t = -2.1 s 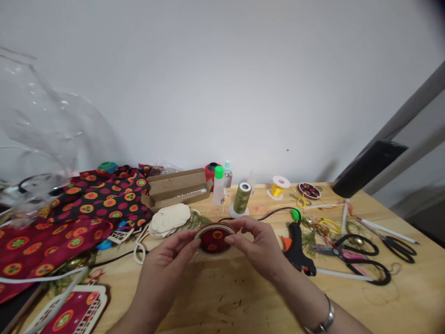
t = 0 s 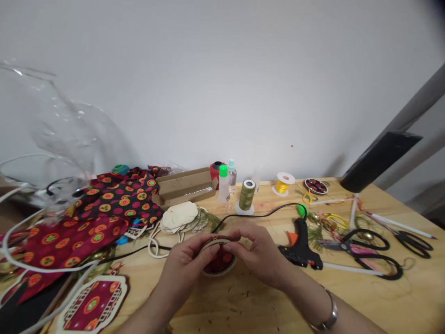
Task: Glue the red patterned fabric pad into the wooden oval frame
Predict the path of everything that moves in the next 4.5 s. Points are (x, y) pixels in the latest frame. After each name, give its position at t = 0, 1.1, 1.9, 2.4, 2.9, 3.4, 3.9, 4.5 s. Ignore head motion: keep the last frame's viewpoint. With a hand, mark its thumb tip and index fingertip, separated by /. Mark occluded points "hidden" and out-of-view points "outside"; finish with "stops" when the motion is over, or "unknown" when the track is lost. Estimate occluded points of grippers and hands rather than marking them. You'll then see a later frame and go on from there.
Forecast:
wooden oval frame with red patterned fabric: (218, 257) (211, 255) (220, 270) (210, 248) (218, 249) (217, 253) (217, 256) (217, 259)
left hand: (220, 245)/(224, 238) (211, 237)/(216, 234) (225, 255)/(235, 247) (204, 231)/(210, 228) (211, 236)/(213, 229) (212, 240)/(218, 227) (211, 241)/(216, 235) (216, 245)/(217, 237)
right hand: (225, 246)/(225, 248) outside/(205, 320) (228, 245)/(228, 252) (228, 253)/(234, 238) (229, 245)/(226, 240) (229, 249)/(226, 246) (228, 251)/(227, 253) (229, 249)/(230, 254)

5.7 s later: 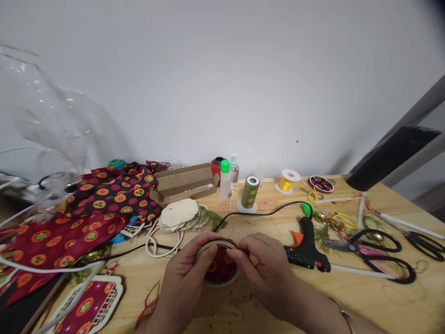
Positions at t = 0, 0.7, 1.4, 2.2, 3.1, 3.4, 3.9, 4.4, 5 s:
wooden oval frame with red patterned fabric: (219, 263) (219, 264) (228, 248) (230, 253) (219, 246) (222, 245) (223, 261) (224, 270) (216, 253)
left hand: (217, 244)/(219, 238) (217, 243)/(219, 238) (218, 240)/(224, 230) (221, 252)/(228, 238) (209, 232)/(213, 222) (211, 234)/(214, 226) (218, 247)/(221, 226) (227, 250)/(232, 251) (210, 234)/(213, 228)
right hand: (233, 252)/(233, 260) (233, 252)/(234, 261) (241, 232)/(242, 243) (240, 234)/(246, 245) (230, 242)/(224, 239) (233, 239)/(230, 243) (235, 247)/(235, 258) (233, 257)/(235, 267) (227, 252)/(228, 254)

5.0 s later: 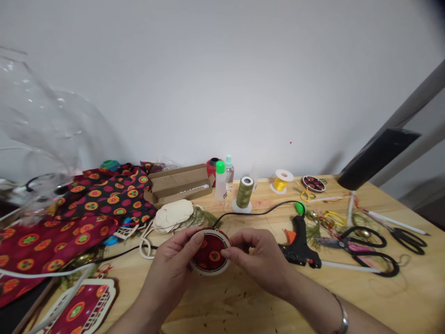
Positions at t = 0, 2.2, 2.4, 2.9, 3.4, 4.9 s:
wooden oval frame with red patterned fabric: (210, 252) (209, 261) (208, 259) (208, 262) (201, 258) (200, 249)
large black-handled scissors: (355, 249) (356, 245) (357, 244) (400, 218) (283, 272) (239, 260)
left hand: (204, 234)/(207, 229) (215, 244)/(214, 237) (214, 243)/(213, 237) (211, 243)/(213, 240) (205, 240)/(207, 238) (200, 234)/(203, 229)
right hand: (221, 252)/(223, 253) (364, 246)/(357, 242) (363, 245)/(351, 240) (409, 224)/(390, 208) (263, 278)/(261, 257) (225, 285)/(241, 267)

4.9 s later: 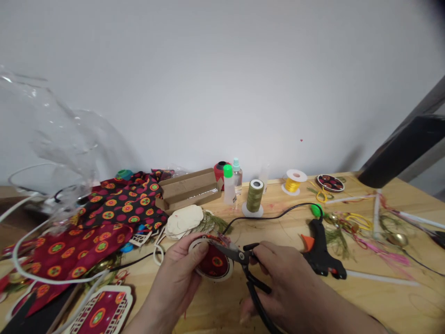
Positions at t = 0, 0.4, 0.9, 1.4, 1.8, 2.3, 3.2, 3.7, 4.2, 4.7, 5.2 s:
wooden oval frame with red patterned fabric: (212, 258) (212, 257) (211, 256) (218, 263) (228, 274) (229, 282) (223, 275) (216, 270) stops
large black-handled scissors: (253, 271) (255, 269) (263, 252) (264, 256) (264, 266) (262, 267) (266, 258) (263, 258) (263, 265) stops
left hand: (211, 242)/(214, 236) (213, 242)/(213, 237) (211, 242)/(213, 240) (219, 252)/(219, 246) (238, 265)/(241, 262) (240, 271)/(243, 267) (231, 256)/(230, 253) (224, 250)/(223, 247) (226, 252)/(226, 243) (226, 254)/(225, 244) (227, 256)/(226, 246)
right hand: (239, 297)/(255, 277) (243, 291)/(259, 277) (248, 263)/(262, 269) (241, 283)/(256, 267) (244, 280)/(247, 263) (248, 279)/(248, 271) (241, 270)/(250, 260) (248, 284)/(261, 263) (256, 282)/(268, 273) (251, 291)/(274, 273) (253, 278)/(277, 273)

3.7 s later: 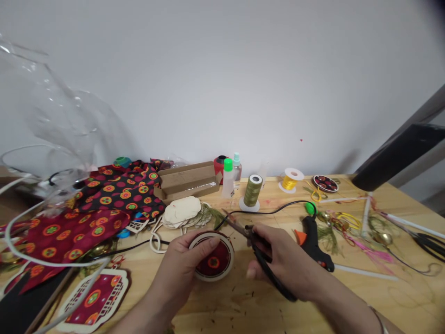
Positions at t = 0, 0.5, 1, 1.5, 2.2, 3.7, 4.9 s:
wooden oval frame with red patterned fabric: (212, 257) (214, 257) (214, 259) (213, 259) (221, 266) (217, 254) (209, 250)
left hand: (221, 239)/(220, 237) (223, 241)/(222, 233) (223, 243)/(221, 234) (223, 244)/(222, 236) (238, 261)/(239, 258) (217, 237)/(222, 234) (215, 236)/(217, 229)
right hand: (242, 271)/(256, 253) (249, 270)/(261, 262) (244, 278)/(267, 262) (247, 266)/(270, 263) (239, 271)/(245, 264) (232, 258)/(242, 255) (243, 286)/(255, 260)

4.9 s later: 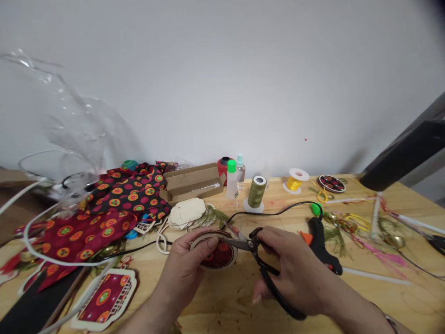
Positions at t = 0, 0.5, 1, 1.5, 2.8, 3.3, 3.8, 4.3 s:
wooden oval frame with red patterned fabric: (214, 251) (219, 254) (218, 255) (217, 255) (224, 262) (230, 267) (237, 247) (229, 251)
large black-handled scissors: (261, 259) (260, 263) (261, 265) (262, 265) (272, 244) (261, 260) (280, 233) (274, 241)
left hand: (220, 238)/(222, 231) (223, 244)/(225, 236) (223, 245)/(223, 238) (222, 247)/(222, 237) (233, 255)/(234, 248) (246, 272)/(249, 262) (230, 248)/(238, 235) (226, 242)/(232, 236)
right hand: (249, 288)/(260, 262) (247, 291)/(263, 266) (245, 293)/(266, 273) (248, 292)/(273, 277) (249, 265)/(258, 252) (251, 273)/(254, 268) (252, 246)/(264, 244) (245, 253)/(258, 252)

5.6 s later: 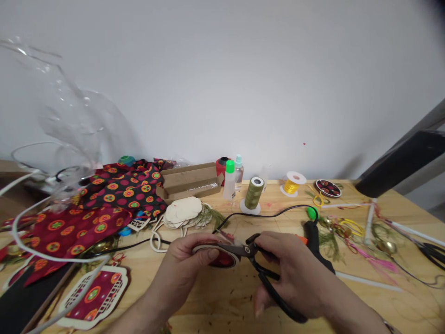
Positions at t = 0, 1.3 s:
right hand: (247, 304)/(263, 273) (246, 288)/(272, 274)

